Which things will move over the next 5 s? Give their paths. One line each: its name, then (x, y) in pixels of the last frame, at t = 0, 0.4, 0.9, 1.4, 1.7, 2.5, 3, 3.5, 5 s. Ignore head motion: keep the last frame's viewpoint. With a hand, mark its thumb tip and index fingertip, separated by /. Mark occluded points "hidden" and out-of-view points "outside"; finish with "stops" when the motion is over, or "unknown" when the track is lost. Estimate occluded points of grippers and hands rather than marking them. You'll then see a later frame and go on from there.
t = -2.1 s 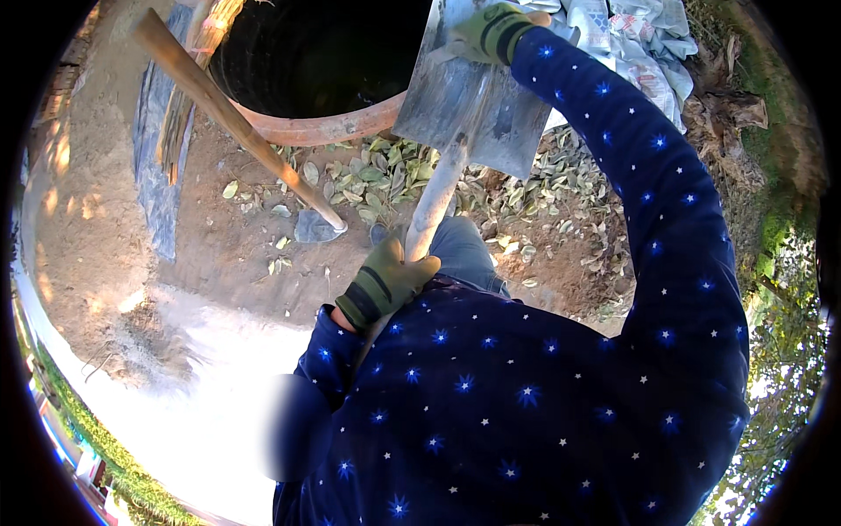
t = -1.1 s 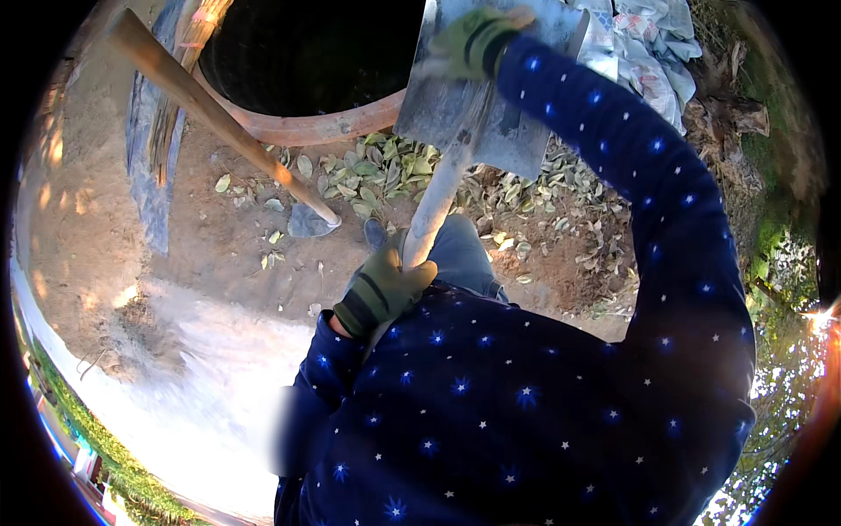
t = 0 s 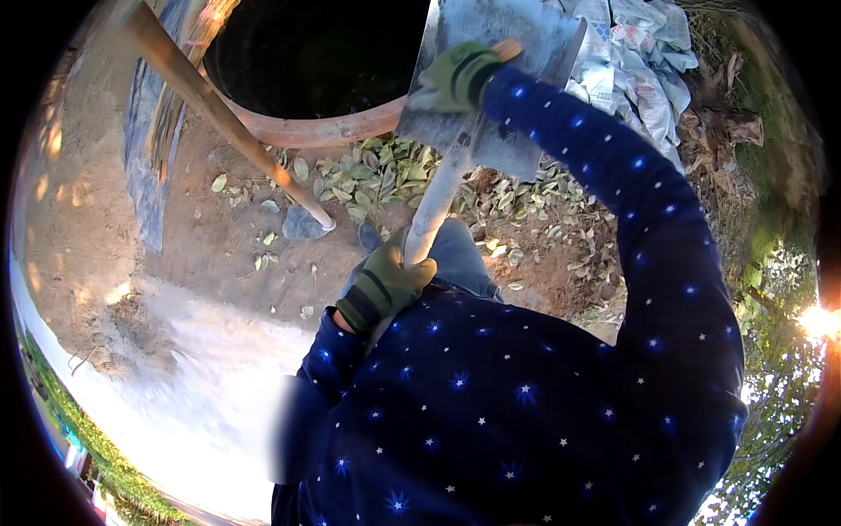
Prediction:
long-handled square metal shovel: (456, 160) (459, 160) (461, 154) (463, 148) (462, 147) (465, 147) (466, 147) (475, 147) (371, 153)
wooden-handled metal scraper: (459, 79) (466, 73) (459, 74) (460, 61) (445, 71) (458, 79) (454, 88) (475, 60) (421, 168)
left hand: (432, 267)/(426, 246) (435, 261)/(432, 240) (439, 253)/(436, 242) (439, 252)/(432, 230) (440, 253)/(429, 245) (443, 252)/(438, 231) (444, 249)/(440, 230) (443, 252)/(435, 225) (364, 254)/(365, 254)
right hand: (421, 92)/(447, 77) (426, 92)/(453, 76) (429, 101)/(449, 84) (406, 93)/(436, 79) (405, 99)/(436, 83) (421, 96)/(446, 77) (408, 105)/(436, 85) (411, 95)/(439, 78) (414, 145)/(407, 131)

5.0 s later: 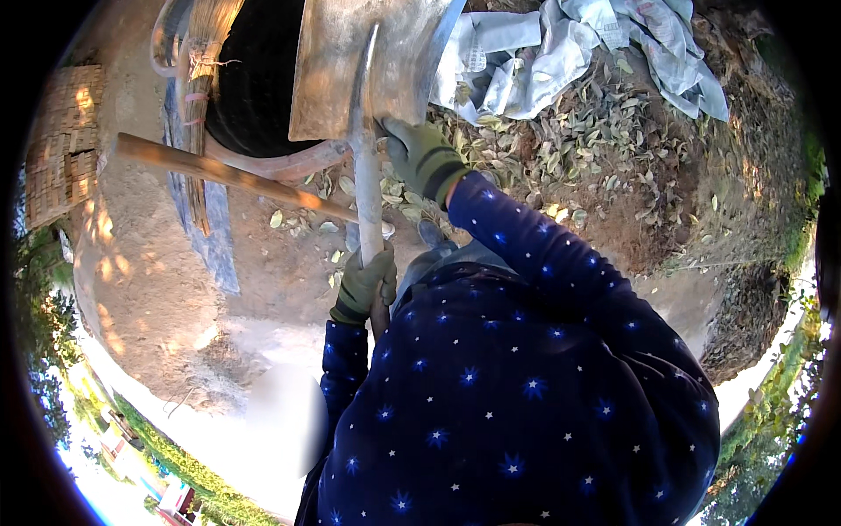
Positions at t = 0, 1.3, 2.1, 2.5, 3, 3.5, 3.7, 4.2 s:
long-handled square metal shovel: (365, 160) (368, 168) (379, 166) (379, 165) (386, 160) (383, 160) (385, 161) (392, 151)
wooden-handled metal scraper: (414, 158) (471, 20) (438, 59) (430, 77) (440, 37) (433, 68) (430, 71) (447, 42)
left hand: (386, 252)/(390, 251) (382, 265)/(385, 274) (378, 249)/(398, 265) (379, 245)/(400, 265) (385, 239)/(407, 260) (388, 238)/(408, 258) stops
right hand: (398, 141)/(389, 130) (441, 52)/(456, 33) (407, 91)/(417, 73) (409, 90)/(425, 81) (416, 87)/(421, 79) (421, 86)/(425, 77) (419, 83)/(421, 74) (423, 86)/(429, 73)

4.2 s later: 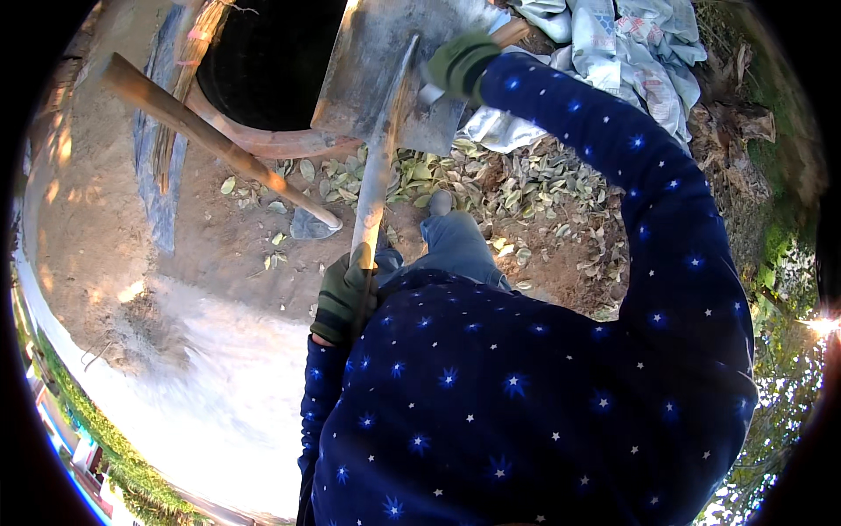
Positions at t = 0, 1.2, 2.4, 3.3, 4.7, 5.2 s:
long-handled square metal shovel: (380, 160) (368, 158) (362, 144) (350, 146) (345, 171) (346, 172)
wooden-handled metal scraper: (467, 66) (482, 45) (479, 102) (424, 179) (397, 123) (436, 78)
left hand: (361, 246)/(372, 270) (351, 245)/(363, 270) (349, 234)/(359, 259) (344, 241)/(344, 253) (337, 255)/(345, 274) (336, 259)/(343, 278)
right hand: (428, 101)/(437, 90) (441, 68)/(452, 62) (442, 115)/(465, 105) (408, 159)/(405, 142) (388, 95)/(396, 74) (421, 63)/(420, 39)

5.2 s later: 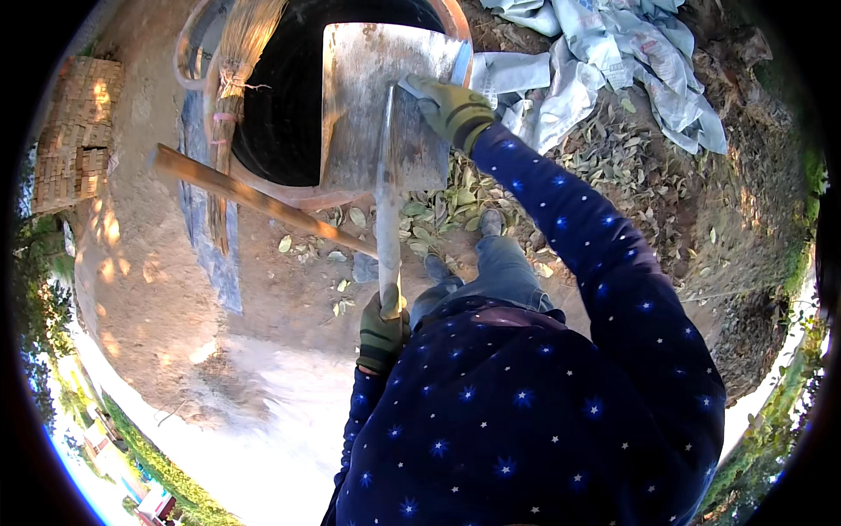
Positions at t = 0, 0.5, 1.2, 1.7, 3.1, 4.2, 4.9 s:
long-handled square metal shovel: (388, 208) (403, 223) (407, 226) (407, 227) (409, 223) (410, 226) (402, 222)
wooden-handled metal scraper: (444, 108) (471, 83) (463, 93) (462, 72) (382, 110) (436, 99) (454, 162)
left hand: (392, 286)/(402, 303) (404, 305)/(407, 323) (402, 302)/(406, 320) (401, 303)/(403, 320) (406, 309)/(409, 321) (407, 309)/(409, 319) (394, 298)/(407, 316)
right hand: (426, 98)/(419, 77) (438, 91)/(425, 83) (433, 96)/(424, 89) (427, 94)/(414, 91) (366, 85)/(376, 64) (409, 68)/(408, 84) (422, 140)/(427, 151)

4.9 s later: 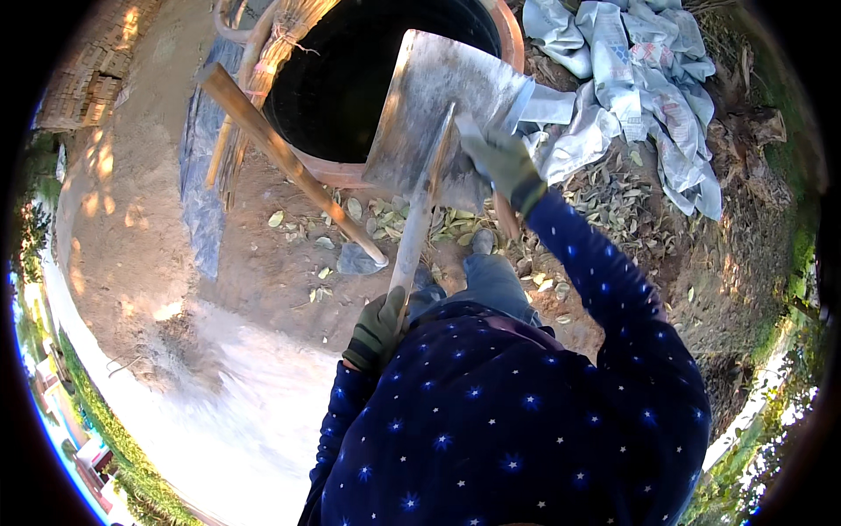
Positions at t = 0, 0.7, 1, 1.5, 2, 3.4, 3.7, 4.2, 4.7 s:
long-handled square metal shovel: (419, 217) (391, 175) (386, 186) (367, 231) (359, 237) (489, 189) (531, 229) (519, 223) (451, 146)
wooden-handled metal scraper: (486, 171) (507, 240) (494, 256) (521, 217) (509, 156) (494, 269) (511, 286) (497, 284) (422, 263)
left hand: (398, 290)/(405, 311) (387, 293)/(370, 290) (387, 298)/(373, 294) (375, 324)/(365, 322) (371, 338)/(364, 337) (424, 294)/(408, 258) (300, 449)/(258, 451) (336, 406)/(330, 418) (301, 441)/(310, 417)
right hand: (462, 143)/(462, 155) (502, 238)/(492, 243) (491, 257)/(484, 266) (521, 216)/(512, 240) (507, 147)/(507, 161) (468, 260)/(457, 276) (500, 253)/(487, 272) (483, 247)/(471, 265) (394, 248)/(376, 249)

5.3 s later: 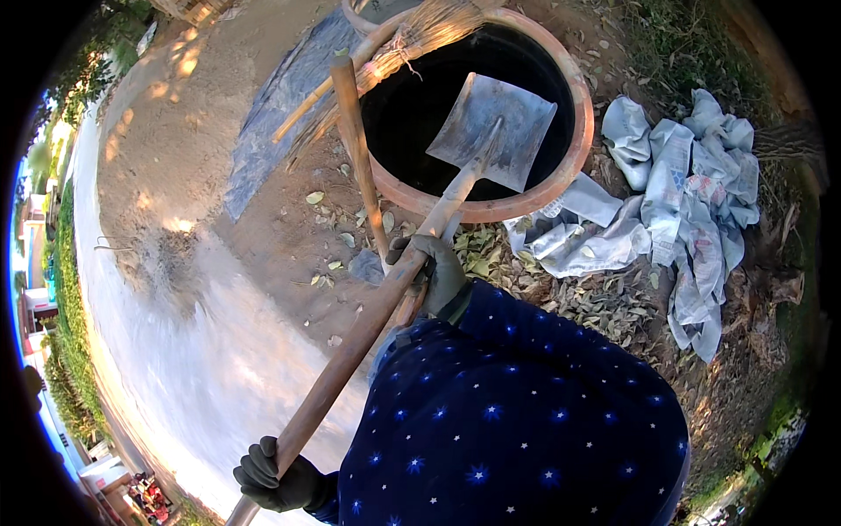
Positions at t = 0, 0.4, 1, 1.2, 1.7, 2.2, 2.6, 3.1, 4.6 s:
long-handled square metal shovel: (461, 185) (454, 187) (542, 118) (538, 76) (489, 131) (522, 91) stops
wooden-handled metal scraper: (428, 268) (428, 267) (522, 171) (524, 141) (510, 226) (520, 260) (528, 287) (545, 334) hidden
wooden-handled hoe: (367, 184) (367, 184) (367, 184) (367, 184) (367, 184) (367, 184) (367, 184) (344, 191) (306, 428)
left hand: (243, 479)/(267, 487) (252, 492)/(278, 493) (306, 377)/(314, 369) (338, 346)/(345, 346) (363, 345)/(384, 342) (246, 505)/(200, 506) (314, 264)/(309, 245) (348, 198)/(341, 190) (313, 452)/(309, 447)
right hand: (418, 238)/(402, 243) (416, 234)/(403, 245) (500, 136)/(508, 158) (498, 113)/(508, 129) (479, 205)/(481, 210) (494, 247)/(487, 242) (513, 262)/(512, 267) (541, 301)/(536, 308) (433, 405)/(434, 410)

